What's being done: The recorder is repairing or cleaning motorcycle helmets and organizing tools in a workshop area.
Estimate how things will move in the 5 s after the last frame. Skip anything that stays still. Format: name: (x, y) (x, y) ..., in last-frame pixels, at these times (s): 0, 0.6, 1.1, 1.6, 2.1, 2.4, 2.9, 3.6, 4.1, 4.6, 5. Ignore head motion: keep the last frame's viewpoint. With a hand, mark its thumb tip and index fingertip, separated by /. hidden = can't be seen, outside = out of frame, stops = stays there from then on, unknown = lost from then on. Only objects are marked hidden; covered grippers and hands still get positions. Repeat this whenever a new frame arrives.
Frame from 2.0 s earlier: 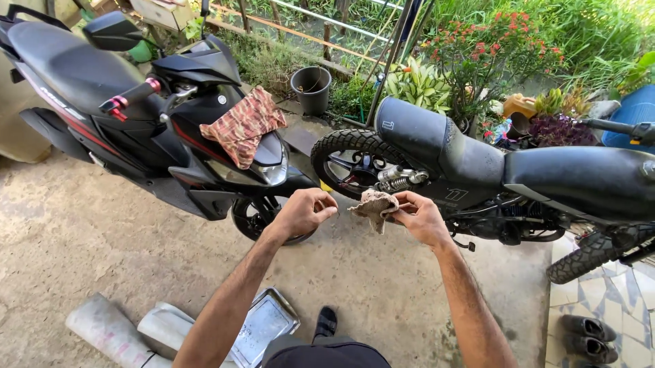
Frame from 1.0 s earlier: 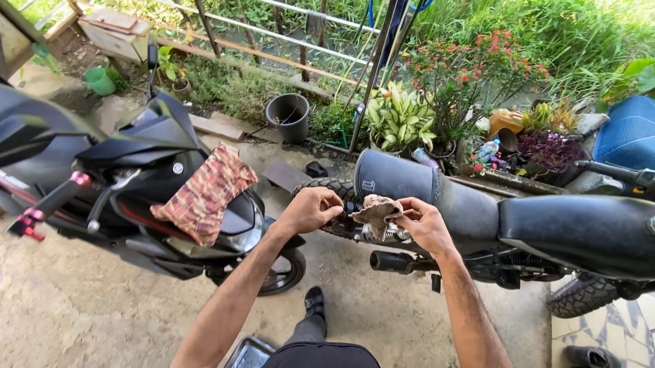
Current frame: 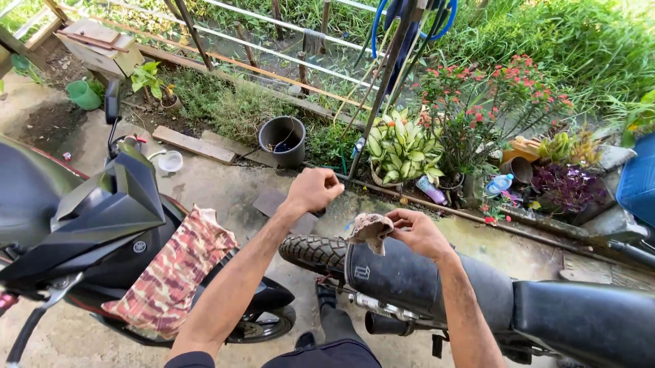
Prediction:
dirty grey-brown rag: (370, 230) (367, 168) (347, 130) (339, 205) (339, 205) (339, 205) (339, 205) hidden hidden hidden hidden
left hand: (340, 188)/(335, 186) (341, 155)/(340, 147) (312, 149)/(310, 143) (295, 151)/(292, 145) (270, 161)/(267, 154) (236, 173)/(231, 167) (176, 233)/(170, 224) outside outside outside outside
right hand: (386, 234)/(384, 223) (379, 171)/(377, 163) (354, 140)/(352, 132) (340, 139)/(337, 133) (309, 142)/(304, 138) (276, 148)/(271, 145) (219, 188)/(215, 183) (133, 350)/(121, 330) outside outside outside

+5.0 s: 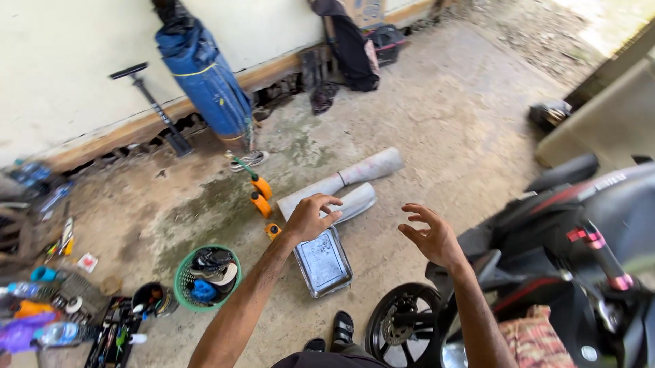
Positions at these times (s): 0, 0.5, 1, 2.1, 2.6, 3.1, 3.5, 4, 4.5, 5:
left hand: (339, 215)/(339, 205) (302, 199)/(298, 190) (256, 194)/(252, 184) (114, 167)/(115, 158) (95, 144)/(96, 137) (93, 86)/(94, 81) (100, 67)/(99, 64) (97, 46)/(96, 43) (94, 31)/(93, 28) (85, 7)/(87, 3)
right hand: (401, 227)/(403, 207) (368, 193)/(366, 172) (334, 178)/(330, 159) (185, 153)/(186, 133) (158, 123)/(159, 106) (148, 68)/(149, 54) (152, 46)/(154, 33) (151, 26)/(156, 18) (149, 20)/(155, 11) outside

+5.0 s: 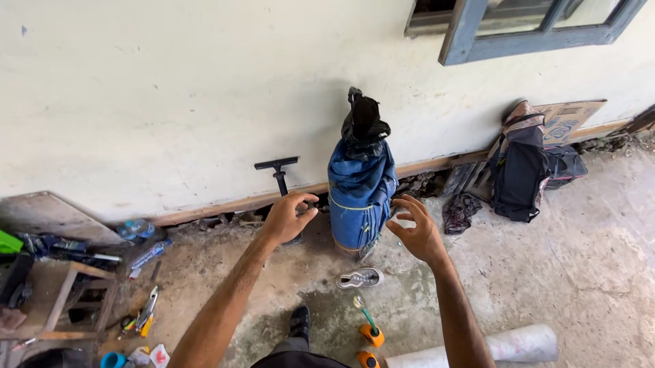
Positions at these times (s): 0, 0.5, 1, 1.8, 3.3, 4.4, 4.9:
small black plastic bag: (363, 123) (363, 123) (363, 123) (363, 123) (373, 122) (376, 161) (381, 216)
left hand: (316, 212)/(315, 199) (308, 169)/(309, 160) (325, 150)/(326, 143) (354, 107)/(356, 93) (366, 87)/(366, 81) (360, 121)/(362, 111) (372, 174)/(378, 165)
right hand: (387, 223)/(395, 200) (368, 183)/(384, 160) (375, 163)/(389, 144) (384, 127)/(393, 112) (398, 109)/(396, 107) (411, 148)/(415, 141) (424, 209)/(428, 201)

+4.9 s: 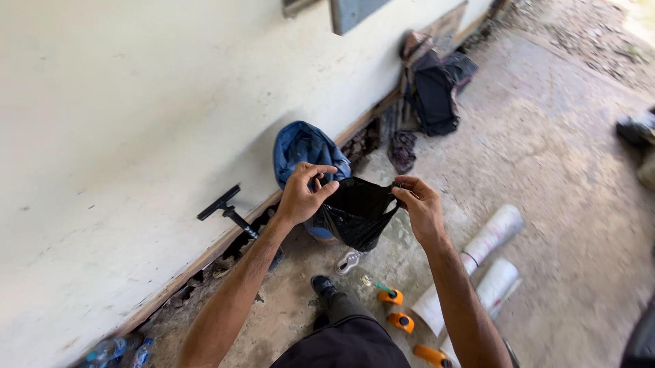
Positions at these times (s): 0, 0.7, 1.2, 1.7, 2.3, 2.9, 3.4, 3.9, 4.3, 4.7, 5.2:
small black plastic bag: (357, 211) (421, 223) (461, 224) (503, 210) (545, 222) (600, 180) (614, 138) (617, 121) (627, 112) outside outside
left hand: (337, 185)/(336, 172) (410, 197)/(410, 186) (469, 194)/(469, 182) (513, 186)/(511, 175) (579, 186)/(579, 176) (632, 135)/(634, 130) (650, 90)/(649, 88) outside outside outside outside
right hand: (397, 189)/(396, 179) (478, 217)/(476, 209) (529, 215)/(525, 207) (577, 210)/(572, 202) (635, 218)/(629, 211) outside outside outside outside outside outside

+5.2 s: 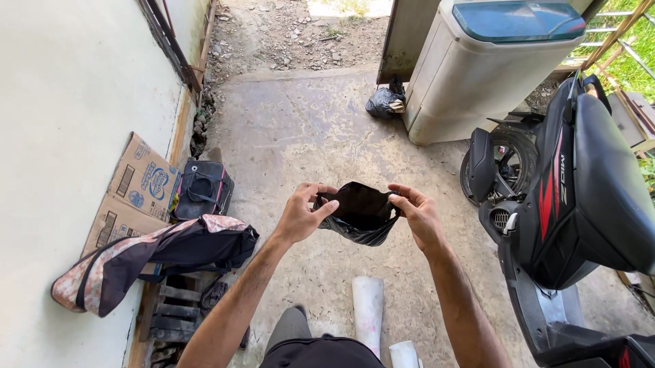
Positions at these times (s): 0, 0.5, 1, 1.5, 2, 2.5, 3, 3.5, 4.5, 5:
small black plastic bag: (359, 213) (361, 185) (369, 136) (377, 108) (402, 67) (407, 58) (410, 51) (410, 52) (394, 113) (392, 126)
left hand: (336, 202)/(335, 192) (340, 139)/(342, 134) (346, 82)/(350, 79) (368, 48)/(369, 45) (399, 10)/(397, 1) outside outside outside (400, 76)/(397, 79) (397, 93)/(395, 95)
right hand: (393, 198)/(390, 188) (390, 147)/(390, 140) (391, 94)/(392, 92) (404, 51)/(404, 51) (422, 13)/(425, 10) outside/(434, 0) outside (432, 0)/(432, 5) (412, 77)/(413, 82) (407, 93)/(407, 97)

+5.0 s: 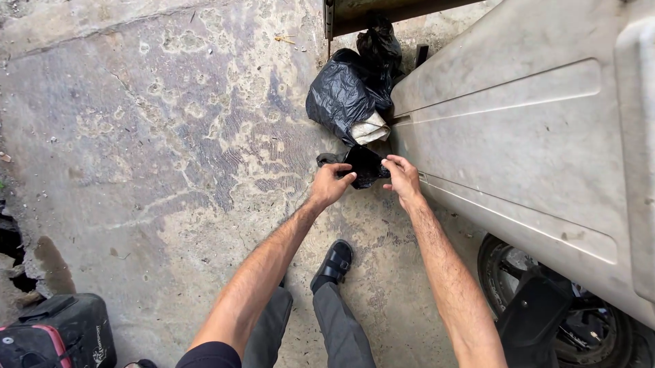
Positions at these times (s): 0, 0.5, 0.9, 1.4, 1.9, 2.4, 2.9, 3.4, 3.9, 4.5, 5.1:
small black plastic bag: (357, 167) (360, 166) (355, 180) stops
left hand: (354, 175)/(350, 165) (359, 183)/(353, 175) (354, 186)/(350, 177) (345, 191)/(342, 178) (301, 321)/(302, 261) unknown
right hand: (384, 161)/(387, 157) (392, 168)/(392, 165) (384, 170)/(387, 165) (378, 174)/(381, 156) (413, 321)/(400, 221) unknown

